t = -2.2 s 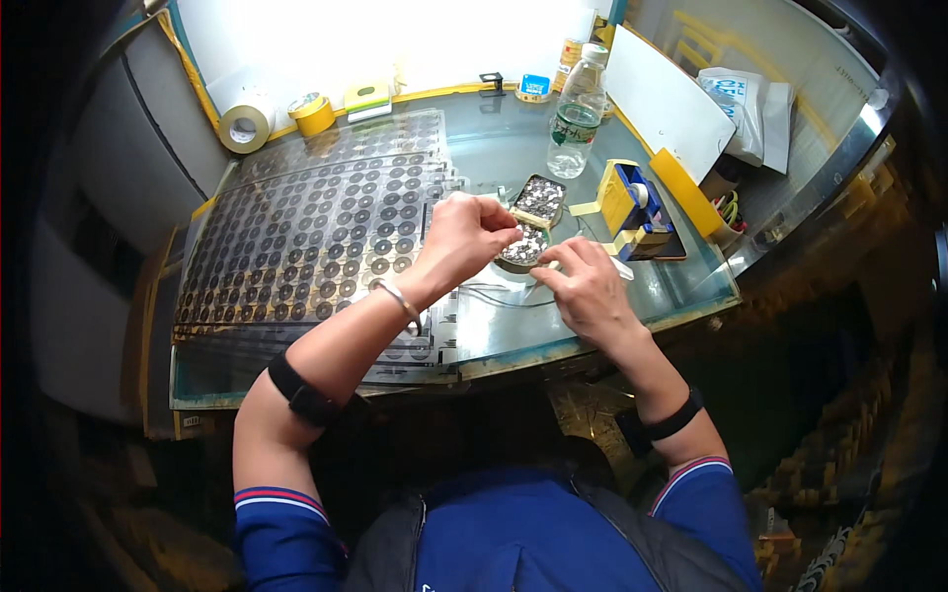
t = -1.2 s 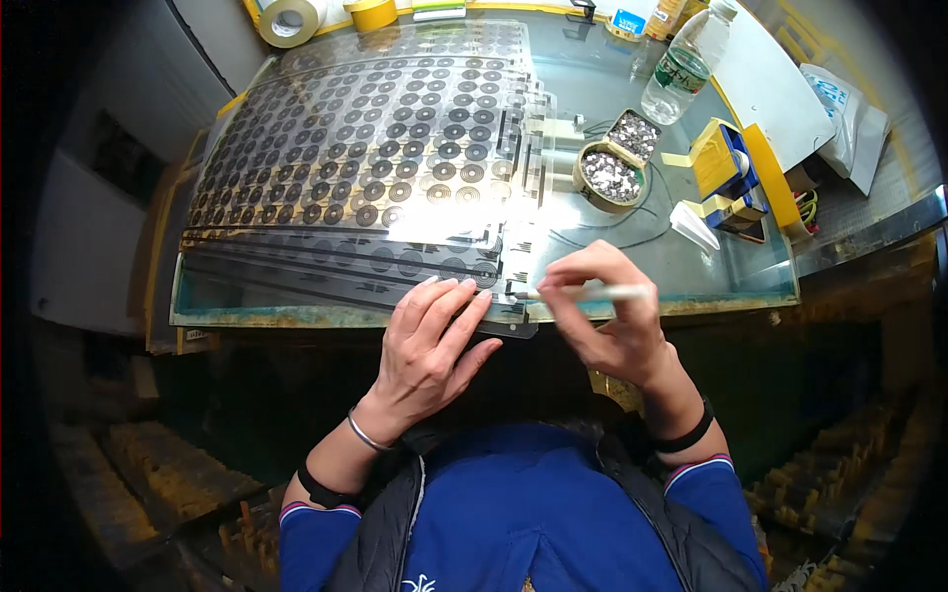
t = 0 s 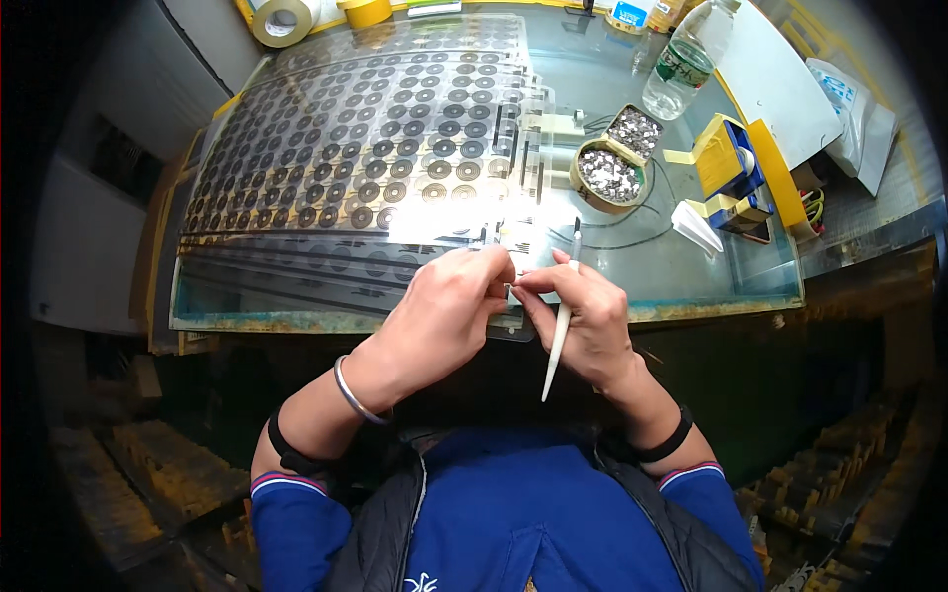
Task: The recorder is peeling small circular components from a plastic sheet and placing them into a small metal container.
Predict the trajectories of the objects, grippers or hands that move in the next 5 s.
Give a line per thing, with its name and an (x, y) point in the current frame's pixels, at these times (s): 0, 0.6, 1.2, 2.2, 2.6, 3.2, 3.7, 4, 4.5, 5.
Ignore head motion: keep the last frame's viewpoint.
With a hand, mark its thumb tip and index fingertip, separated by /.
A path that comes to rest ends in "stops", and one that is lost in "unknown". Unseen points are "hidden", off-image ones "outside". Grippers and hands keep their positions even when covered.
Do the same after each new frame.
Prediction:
white craft knife: (563, 315) (557, 312) (549, 303) (549, 301) (596, 338) (616, 342) (607, 344) stops
small adhesive component: (511, 284) (509, 284) hidden hidden hidden (527, 303) (527, 305) (526, 306) (525, 312) (525, 315)
left hand: (496, 299)/(502, 282) (477, 311)/(492, 310) (487, 314)/(487, 311) (474, 315)/(482, 314) (464, 319)/(487, 330) (494, 325)/(479, 291) (514, 316)/(522, 296) (515, 318)/(524, 302) (512, 316)/(527, 312) (511, 318)/(527, 314)
right hand: (524, 293)/(529, 281) (523, 290)/(528, 283) (512, 284)/(527, 289) (513, 280)/(523, 281) (520, 294)/(523, 278) (531, 315)/(547, 296) (532, 317)/(559, 299) (529, 317)/(559, 305) (531, 321)/(557, 313) (531, 324)/(556, 318)

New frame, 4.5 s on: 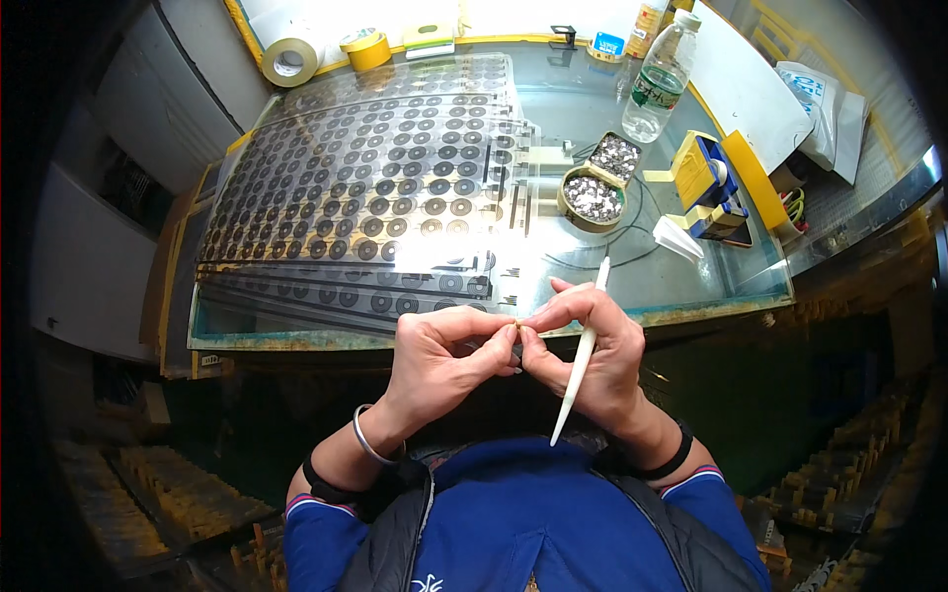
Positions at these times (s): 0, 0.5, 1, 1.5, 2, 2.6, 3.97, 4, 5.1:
white craft knife: (584, 349) (588, 348) (644, 347) (776, 367) (689, 320) (638, 232) stops
folded white pad: (678, 238) (678, 238) (678, 238) (678, 238) (678, 238) (655, 297) hidden hidden (531, 337)
clear bottle with green label: (659, 83) (659, 83) (659, 83) (659, 83) (659, 83) (659, 83) outside (754, 7) (685, 97)
left hand: (507, 329)/(520, 325) (506, 330)/(521, 327) (492, 314)/(509, 325) (466, 321)/(480, 325) (477, 333)/(489, 339) (468, 353)/(481, 354) (445, 345)/(461, 348) (446, 345)/(462, 348) (500, 336)/(520, 348)
right hand: (524, 332)/(546, 323) (524, 335)/(546, 327) (595, 312)/(613, 298) (769, 335)/(776, 342) (680, 287)/(692, 260) (655, 323)/(669, 287) unknown

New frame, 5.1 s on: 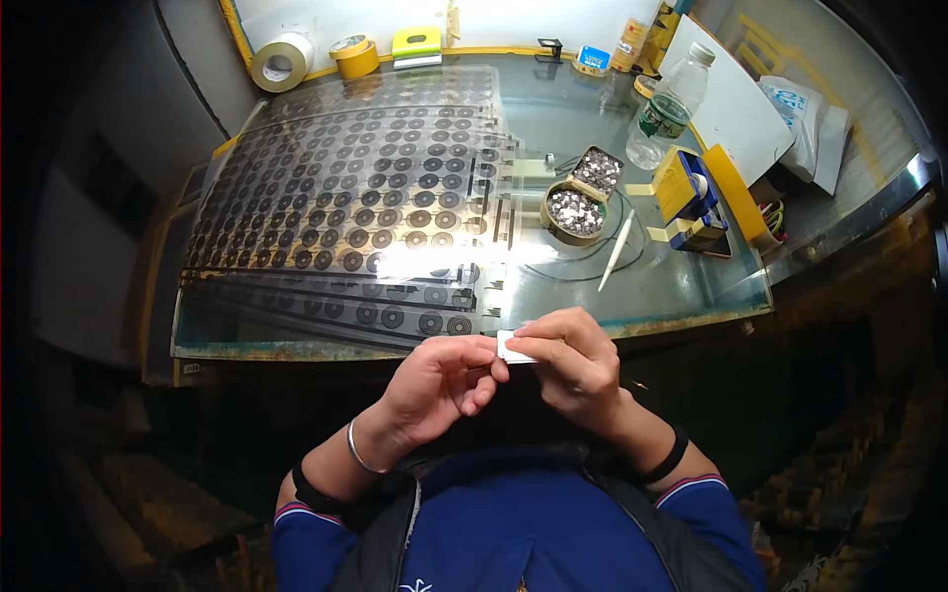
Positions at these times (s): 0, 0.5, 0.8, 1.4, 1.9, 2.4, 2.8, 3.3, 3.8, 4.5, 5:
white craft knife: (616, 249) (616, 249) (616, 249) (667, 277) (584, 334) (578, 371) (574, 370) (557, 389) (563, 341) (584, 341) (587, 342)
folded white pad: (515, 348) (655, 251) stops
left hand: (486, 348)/(506, 359) (496, 338)/(532, 336) (548, 221)/(542, 230) (535, 226)/(538, 214) (476, 367)/(477, 331) (484, 372)/(487, 337) (486, 367)/(490, 339) (488, 365)/(490, 345) (494, 336)/(487, 328) (497, 311)/(499, 317) (496, 321)/(498, 309)
right hand: (530, 354)/(516, 339) (647, 267)/(650, 243) (629, 266)/(614, 246) (646, 275)/(661, 267) (534, 323)/(537, 310) (534, 358)/(531, 348) (535, 357)/(532, 350) (528, 364)/(523, 357) (526, 312)/(522, 296) (521, 323)/(528, 298) (524, 322)/(542, 300)

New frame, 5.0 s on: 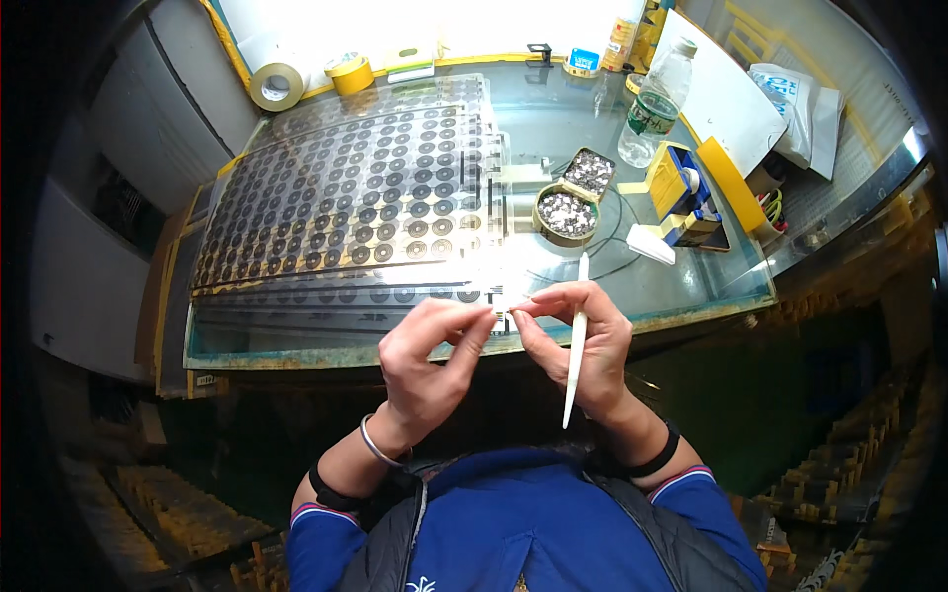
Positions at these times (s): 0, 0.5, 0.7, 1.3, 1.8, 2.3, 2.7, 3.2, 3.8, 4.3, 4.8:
white craft knife: (578, 337) (572, 350) (570, 352) (569, 352) (570, 353) (616, 338) (702, 361) (748, 377) (751, 353) (671, 346) (559, 268)
stack of plastic sheets with black circles: (342, 216) (342, 216) (342, 216) (342, 216) (342, 216) (342, 216) (342, 216) (342, 216) (342, 216) (357, 223) (335, 239)
small adhesive component: (501, 308) (511, 318) (510, 320) (510, 322) (511, 326) (509, 322) hidden hidden hidden hidden hidden
left hand: (488, 320)/(490, 309) (502, 330)/(507, 311) (503, 332)/(506, 316) (504, 334)/(509, 319) (501, 332)/(510, 325) (491, 321)/(507, 324) (531, 213)/(521, 232) (542, 200)/(553, 193) (452, 258)/(445, 204) (496, 376)/(506, 291) (358, 361)/(372, 345)
right hand: (516, 321)/(532, 299) (515, 329)/(536, 314) (513, 332)/(535, 321) (514, 336)/(535, 325) (514, 338)/(537, 329) (555, 319)/(577, 309) (675, 323)/(692, 326) (743, 342)/(747, 351) (754, 329)/(758, 333) (656, 308)/(660, 300) (518, 246)/(527, 230)

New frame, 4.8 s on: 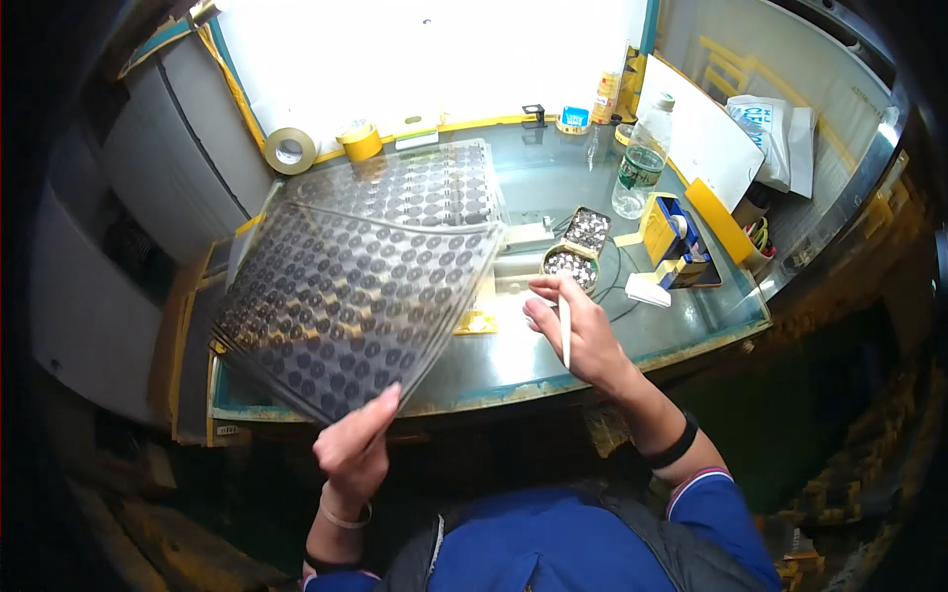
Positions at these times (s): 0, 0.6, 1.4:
white craft knife: (564, 323) (568, 333) (586, 422)
stack of plastic sheets with black circles: (355, 303) (396, 277) (420, 289)
left hand: (387, 416)/(401, 401) (362, 454)/(375, 451) (491, 418)/(480, 377)
right hand: (527, 306)/(533, 290) (534, 301)/(543, 293) (550, 413)/(547, 398)

